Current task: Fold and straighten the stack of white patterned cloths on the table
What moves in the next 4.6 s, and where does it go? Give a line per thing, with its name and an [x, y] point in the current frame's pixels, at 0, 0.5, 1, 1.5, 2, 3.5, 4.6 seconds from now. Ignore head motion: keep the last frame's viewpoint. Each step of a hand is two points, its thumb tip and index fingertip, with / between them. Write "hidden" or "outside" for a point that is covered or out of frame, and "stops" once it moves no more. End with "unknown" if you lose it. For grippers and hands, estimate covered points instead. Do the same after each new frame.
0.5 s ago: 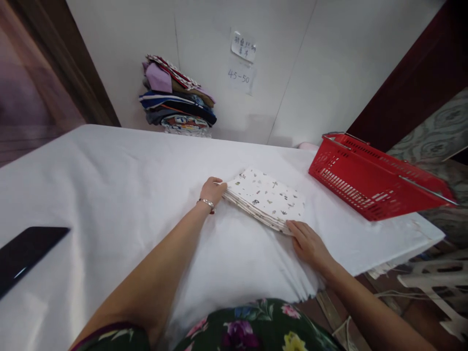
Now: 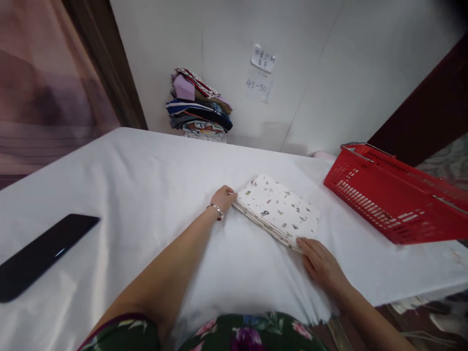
left hand: [236, 195]/[233, 194] [240, 189]/[236, 192] [238, 197]/[233, 200] [238, 198]/[237, 196] [241, 197]/[238, 190] [243, 192]/[239, 187] [244, 188]/[233, 188]
right hand: [307, 258]/[298, 241] [259, 222]/[262, 196] [251, 195]/[254, 181] [248, 197]/[249, 181] [247, 201]/[246, 185] [253, 193]/[254, 173] [255, 205]/[241, 186]

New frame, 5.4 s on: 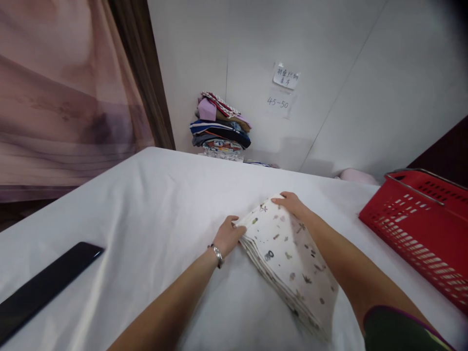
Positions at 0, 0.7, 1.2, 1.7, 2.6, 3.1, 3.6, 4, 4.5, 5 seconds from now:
folded white patterned cloth: [287, 253] [282, 243] [277, 242] [274, 241] [274, 246] [276, 246] [270, 245] [269, 226] stops
left hand: [243, 226]/[238, 218] [239, 220]/[230, 214] [236, 219]/[228, 215] [232, 219]/[225, 212] [230, 217]/[224, 215] [230, 216]/[225, 215] [225, 222]/[223, 225] [230, 231]/[224, 228] stops
right hand: [272, 199]/[276, 201] [242, 263]/[239, 232] [260, 304]/[256, 259] [287, 247]/[288, 226] [279, 209]/[282, 200] [328, 259]/[335, 248] [315, 246]/[325, 229] [308, 213]/[316, 204] [313, 251]/[313, 256] [311, 253]/[311, 261]

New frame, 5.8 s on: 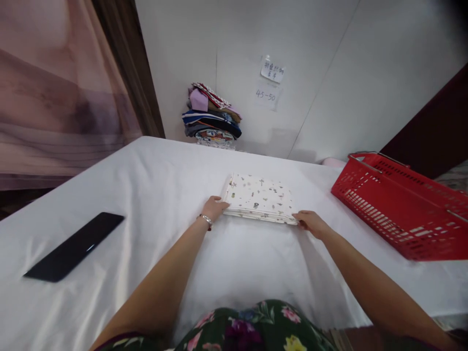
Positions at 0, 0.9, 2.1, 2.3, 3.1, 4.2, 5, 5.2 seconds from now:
folded white patterned cloth: [259, 198] [258, 199] [258, 196] [258, 197] [266, 189] [256, 216] stops
left hand: [228, 204]/[220, 200] [225, 207]/[221, 203] [228, 198]/[223, 199] [228, 197]/[223, 198] [233, 182]/[234, 182] [226, 187]/[224, 183] [239, 189]/[242, 187] [239, 189]/[244, 187]
right hand: [291, 216]/[295, 219] [275, 215]/[274, 204] [271, 224]/[262, 209] [279, 223]/[265, 209] [303, 200]/[298, 186] [277, 190]/[273, 186] [266, 193]/[264, 191] [267, 193]/[265, 192]

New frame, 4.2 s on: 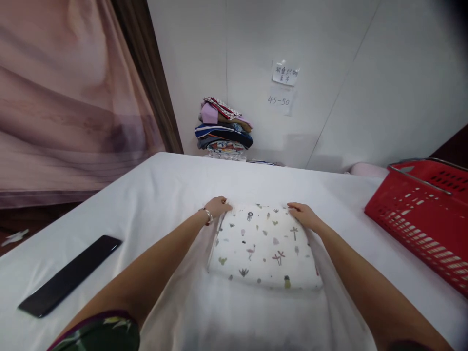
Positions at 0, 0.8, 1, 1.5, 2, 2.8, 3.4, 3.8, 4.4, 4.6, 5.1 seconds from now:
left hand: [230, 207]/[229, 202] [244, 210]/[248, 208] [244, 210]/[249, 208] [245, 204]/[248, 202] [256, 216]/[260, 207] [255, 221]/[252, 205] [248, 222]/[246, 206] [217, 230]/[212, 223] [225, 238]/[218, 233] [231, 242]/[223, 233] [231, 217]/[225, 220]
right hand: [291, 211]/[286, 205] [276, 216]/[273, 213] [278, 215]/[275, 214] [276, 209]/[275, 207] [275, 209]/[274, 208] [267, 224]/[268, 207] [279, 221]/[282, 208] [307, 238]/[309, 227] [299, 237]/[295, 233] [304, 238]/[303, 228] [286, 241]/[284, 223]

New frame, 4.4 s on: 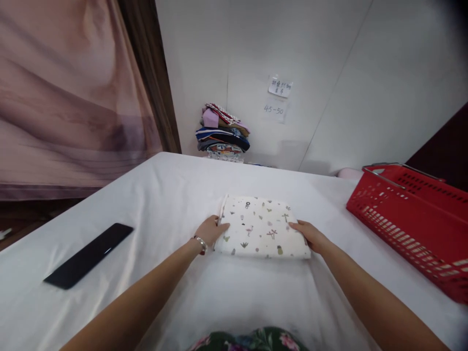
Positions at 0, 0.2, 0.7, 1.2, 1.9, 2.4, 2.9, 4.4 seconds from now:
left hand: [228, 224]/[221, 221] [233, 228]/[225, 222] [232, 208]/[227, 211] [236, 207]/[229, 209] [233, 205]/[230, 207] [230, 206]/[226, 209] [234, 204]/[226, 211] [226, 243]/[217, 246]
right hand: [290, 223]/[287, 222] [294, 225]/[294, 219] [280, 226]/[278, 213] [266, 234]/[264, 222] [265, 234]/[264, 223] stops

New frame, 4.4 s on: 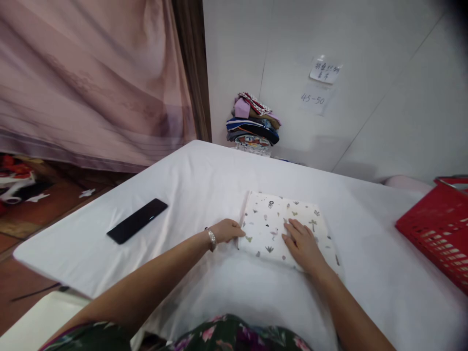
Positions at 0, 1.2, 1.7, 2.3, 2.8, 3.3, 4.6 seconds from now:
folded white patterned cloth: [284, 229] [285, 230] [284, 229] [285, 230] [266, 226] [262, 222] [265, 211]
left hand: [245, 235]/[236, 236] [266, 220]/[260, 205] [254, 203]/[246, 196] unknown
right hand: [286, 236]/[284, 226] [302, 216]/[303, 207] [322, 225]/[326, 221] [319, 226]/[316, 229] [303, 238]/[300, 239] [302, 216]/[301, 218] [307, 235]/[305, 236]

